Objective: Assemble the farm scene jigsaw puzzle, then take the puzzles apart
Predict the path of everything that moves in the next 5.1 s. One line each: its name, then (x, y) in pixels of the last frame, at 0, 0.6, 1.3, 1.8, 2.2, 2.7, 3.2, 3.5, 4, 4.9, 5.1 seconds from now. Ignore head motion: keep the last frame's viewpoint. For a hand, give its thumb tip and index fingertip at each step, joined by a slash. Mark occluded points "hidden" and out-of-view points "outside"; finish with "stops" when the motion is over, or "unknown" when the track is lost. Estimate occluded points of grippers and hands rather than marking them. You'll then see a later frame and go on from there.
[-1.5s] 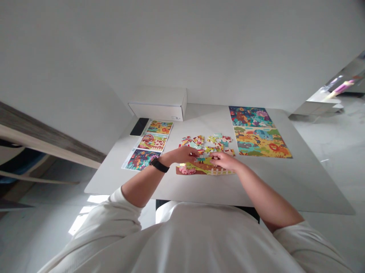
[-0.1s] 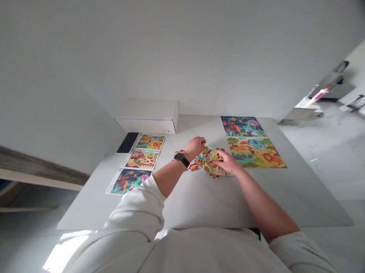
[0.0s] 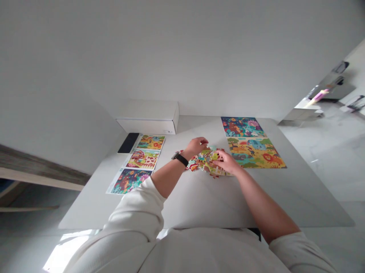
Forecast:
farm scene jigsaw puzzle: (208, 162) (207, 161) (208, 160) (208, 161) (209, 161) (209, 163) (205, 162) (204, 162) (194, 163) (190, 164) (194, 165)
left hand: (205, 145)/(208, 144) (208, 143)/(207, 143) (210, 142)/(209, 140) (210, 139)/(208, 138) (211, 143)/(209, 141) (207, 147)/(209, 143) (205, 178)/(207, 177) (197, 171)/(199, 171) (182, 165)/(182, 164) (180, 159)/(176, 157) (183, 164)/(181, 161)
right hand: (212, 162)/(212, 155) (212, 161)/(211, 154) (213, 162)/(213, 154) (212, 153)/(211, 151) (219, 148)/(220, 152) (223, 150)/(224, 152) (219, 176)/(217, 177) (211, 170)/(209, 171) (198, 162)/(193, 157) (185, 156)/(185, 156) (191, 159)/(189, 158)

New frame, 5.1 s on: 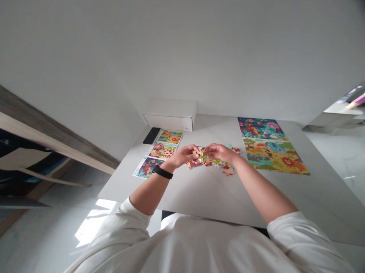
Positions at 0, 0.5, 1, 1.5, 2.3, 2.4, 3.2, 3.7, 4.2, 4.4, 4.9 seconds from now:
farm scene jigsaw puzzle: (209, 159) (220, 157) (218, 157) (214, 158) (215, 161) (217, 160) (213, 159) (214, 158) (215, 135) (214, 128) (216, 124)
left hand: (200, 156)/(198, 154) (211, 156)/(209, 147) (204, 163)/(207, 150) (199, 165)/(201, 154) (211, 160)/(213, 152) (207, 161)/(209, 153) (199, 165)/(202, 160) (210, 171)/(213, 152) (212, 144)/(214, 132) (211, 135)/(214, 126) (213, 131)/(213, 121)
right hand: (206, 154)/(204, 153) (235, 167)/(235, 160) (230, 163)/(228, 157) (220, 156)/(222, 148) (220, 155)/(216, 153) (224, 158)/(220, 155) (223, 174)/(220, 162) (217, 171)/(217, 156) (218, 145)/(216, 134) (218, 136)/(216, 126) (221, 128)/(220, 120)

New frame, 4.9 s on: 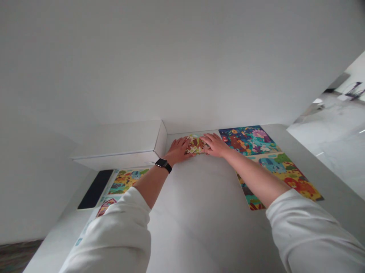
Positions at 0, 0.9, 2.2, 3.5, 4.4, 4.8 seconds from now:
yellow safari jigsaw puzzle with lion: (276, 177) (264, 189) (200, 228) (201, 244) (202, 251) (203, 253)
left hand: (193, 154)/(191, 140) (235, 204)/(237, 191) (174, 207)/(173, 192) (187, 212)/(186, 198) (185, 210)/(184, 205) (187, 218)/(188, 205)
right hand: (202, 150)/(200, 138) (279, 184)/(276, 177) (218, 193)/(216, 184) (219, 203)/(217, 190) (203, 198)/(200, 191) (202, 199)/(203, 190)

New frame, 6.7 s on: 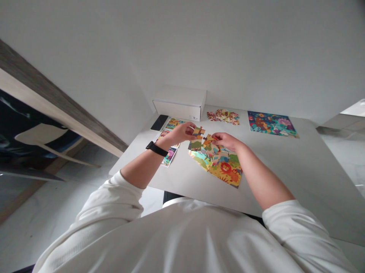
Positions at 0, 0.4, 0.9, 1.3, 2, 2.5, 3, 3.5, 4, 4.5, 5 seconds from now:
yellow safari jigsaw puzzle with lion: (216, 161) (221, 161) (220, 163) (220, 164) (223, 165) (222, 159) (226, 159) (224, 160) (218, 161) (219, 162) (218, 157)
left hand: (198, 140)/(196, 130) (207, 154)/(206, 146) (193, 155)/(200, 146) (189, 155)/(193, 151) (221, 174)/(225, 166) (230, 174)/(229, 174) (238, 176)/(242, 175) (238, 185)/(243, 184) (208, 170)/(210, 170) (207, 170)/(210, 163) (207, 164)/(211, 155)
right hand: (210, 144)/(210, 141) (217, 139)/(222, 139) (223, 149)/(226, 147) (224, 143)/(226, 142) (248, 166)/(247, 164) (249, 167)/(247, 166) (248, 167)/(248, 162) (241, 155)/(240, 156) (227, 150)/(229, 153) (234, 151)/(234, 151) (235, 164)/(231, 159)

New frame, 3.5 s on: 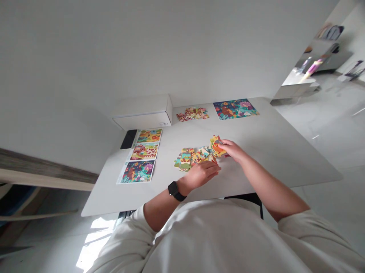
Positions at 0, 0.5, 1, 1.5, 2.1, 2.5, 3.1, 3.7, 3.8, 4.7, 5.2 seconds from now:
yellow safari jigsaw puzzle with lion: (201, 155) (196, 158) (198, 158) (197, 155) (197, 155) (198, 156) (202, 156) (195, 157) (195, 156) (207, 159) (207, 159)
left hand: (218, 174)/(222, 171) (188, 171)/(191, 170) (189, 171)/(191, 163) (189, 164)/(190, 155) (187, 166)/(192, 159) (203, 169)/(204, 166) (202, 158)/(204, 155) (178, 158)/(180, 154) (176, 159)/(177, 154) (193, 170)/(195, 161) (193, 167)/(194, 159)
right hand: (215, 146)/(215, 146) (201, 145)/(205, 147) (208, 144)/(209, 144) (214, 155)/(209, 152) (202, 156)/(198, 150) (205, 154)/(201, 151) (205, 145)/(206, 144) (194, 146)/(195, 145) (198, 145)/(198, 143) (218, 155)/(214, 148) (218, 156)/(219, 156)

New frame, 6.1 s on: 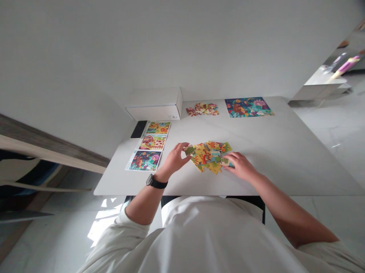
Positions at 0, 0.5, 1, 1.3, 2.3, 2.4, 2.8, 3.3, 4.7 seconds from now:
yellow safari jigsaw puzzle with lion: (210, 156) (213, 155) (215, 154) (214, 154) (218, 155) (216, 152) (199, 134) (186, 124) (188, 124)
dark blue jigsaw puzzle: (248, 107) (248, 107) (248, 107) (248, 107) (248, 107) (248, 107) (248, 107) (248, 107) (243, 142)
left hand: (191, 157)/(191, 146) (196, 165)/(195, 154) (200, 163)/(198, 154) (205, 172)/(207, 166) (213, 173)/(215, 152) (211, 168)/(214, 149) (194, 148)/(197, 133) (183, 135)/(186, 124) (208, 137)/(211, 131)
right hand: (226, 166)/(221, 158) (206, 175)/(199, 169) (215, 171)/(208, 168) (218, 163)/(209, 160) (225, 172)/(220, 152) (222, 168)/(218, 149) (204, 149)/(201, 134) (192, 137)/(190, 125) (234, 158)/(234, 148)

